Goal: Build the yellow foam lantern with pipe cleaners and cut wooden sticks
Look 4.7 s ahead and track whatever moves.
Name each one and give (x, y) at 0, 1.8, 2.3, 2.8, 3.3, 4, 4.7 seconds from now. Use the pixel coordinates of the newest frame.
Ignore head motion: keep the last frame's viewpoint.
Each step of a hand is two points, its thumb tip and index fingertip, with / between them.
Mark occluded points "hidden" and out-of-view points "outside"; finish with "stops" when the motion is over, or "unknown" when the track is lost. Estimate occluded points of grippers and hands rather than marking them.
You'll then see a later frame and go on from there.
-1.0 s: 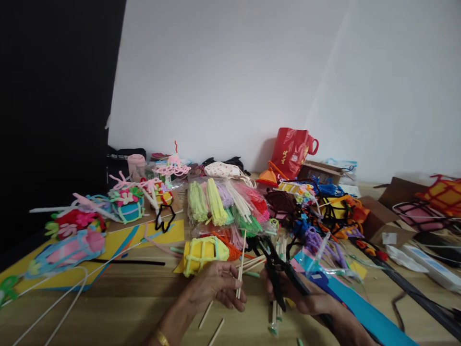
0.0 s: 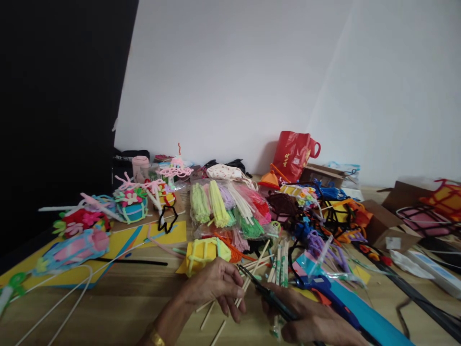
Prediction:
black cutting pliers: (265, 293) hidden hidden hidden (258, 287) (268, 267) (274, 262)
small bunch of wooden stick pieces: (251, 275) (242, 284) (240, 284) (236, 285) (230, 286) (227, 292) hidden
left hand: (248, 298)/(242, 292) (241, 300)/(236, 296) (240, 302)/(233, 296) (242, 286)/(238, 291) (240, 285)/(234, 288) (218, 292)/(223, 299) (228, 272)/(230, 278)

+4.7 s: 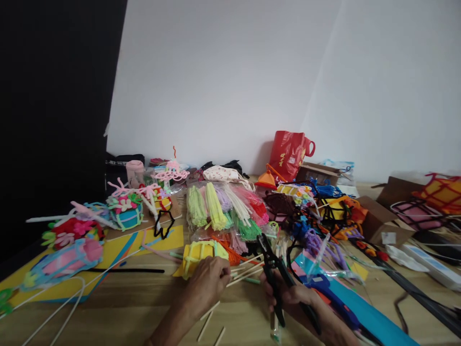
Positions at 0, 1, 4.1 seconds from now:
black cutting pliers: (272, 263) (282, 254) (266, 300)
left hand: (226, 277)/(228, 282) (247, 262)/(251, 266) (246, 314)/(257, 315)
right hand: (287, 301)/(266, 279) (300, 284)/(278, 268) (295, 342)/(267, 293)

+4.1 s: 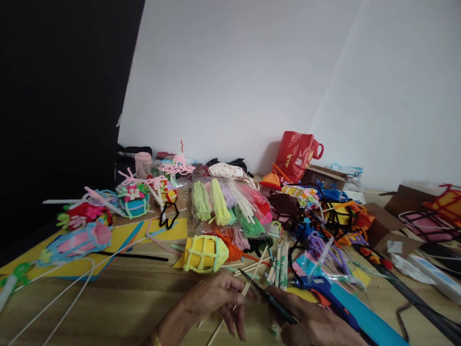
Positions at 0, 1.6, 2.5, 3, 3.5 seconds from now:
black cutting pliers: (267, 295) (263, 297) (251, 299) stops
small bunch of wooden stick pieces: (249, 283) (246, 286) (237, 288) stops
left hand: (248, 306)/(257, 308) (248, 303)/(256, 310) (238, 300)/(227, 312) (235, 301)/(238, 310) (239, 298)/(227, 312)
right hand: (293, 337)/(268, 289) (289, 341)/(264, 290) outside/(249, 311) unknown

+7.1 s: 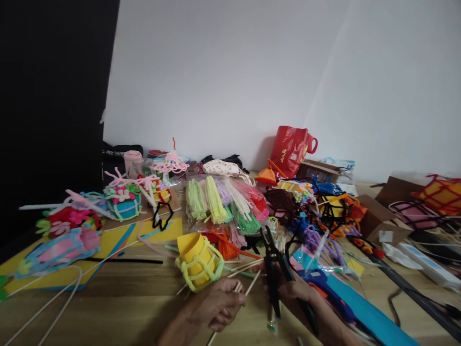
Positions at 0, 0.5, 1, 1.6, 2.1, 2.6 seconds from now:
black cutting pliers: (274, 259) (269, 266) (263, 277) (260, 285) (275, 276) (263, 293)
small bunch of wooden stick pieces: (237, 288) (234, 303) (237, 306) (243, 299) (231, 270) (237, 278)
left hand: (248, 305)/(235, 300) (247, 293)/(256, 316) (249, 295)/(257, 317) (254, 302)/(250, 320) (239, 277)/(235, 290) (246, 286)/(241, 302)
right hand: (283, 287)/(266, 270) (278, 308)/(256, 283) (276, 316)/(259, 301) (278, 329)/(250, 294) (292, 313)/(270, 287) (288, 338)/(258, 285)

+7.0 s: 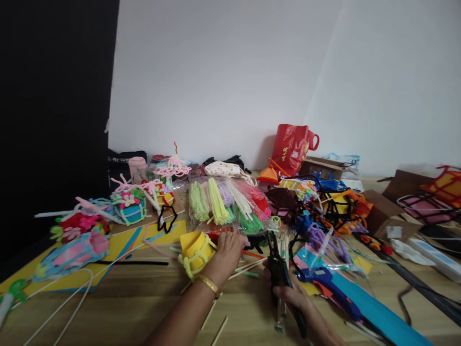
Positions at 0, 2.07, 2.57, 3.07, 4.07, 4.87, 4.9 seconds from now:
black cutting pliers: (277, 266) (302, 259) (296, 256) (297, 256) (283, 255) stops
long wooden stick: hidden hidden hidden (252, 264) (254, 291) (255, 286) (255, 286)
right hand: (276, 288)/(264, 270) (298, 287)/(285, 258) (290, 284)/(278, 253) (293, 277)/(281, 254) (288, 278)/(274, 256) (284, 283)/(270, 265) (284, 283)/(270, 265)

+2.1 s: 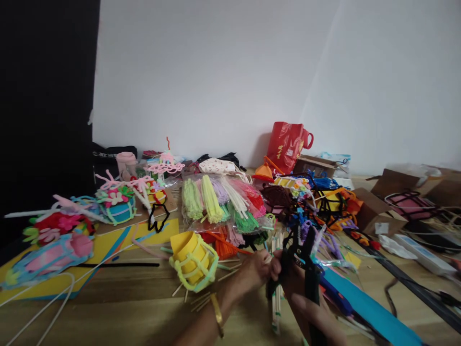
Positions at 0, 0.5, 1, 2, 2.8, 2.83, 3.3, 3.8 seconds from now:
black cutting pliers: (298, 259) (291, 256) (293, 256) (279, 255) (277, 257) (277, 257) (276, 263) (266, 287)
small bunch of wooden stick pieces: hidden hidden hidden (234, 306) (235, 307) (235, 307) (227, 282) (226, 280)
long wooden stick: hidden hidden (246, 264) (249, 293) (249, 288) (249, 288) (237, 265) (237, 259)
right hand: (294, 289)/(281, 258) (286, 286)/(274, 253) (289, 278)/(277, 254) (284, 279)/(270, 256) (280, 284)/(265, 265) (280, 284)/(265, 265) (284, 296)/(265, 261) (282, 322)/(266, 276)

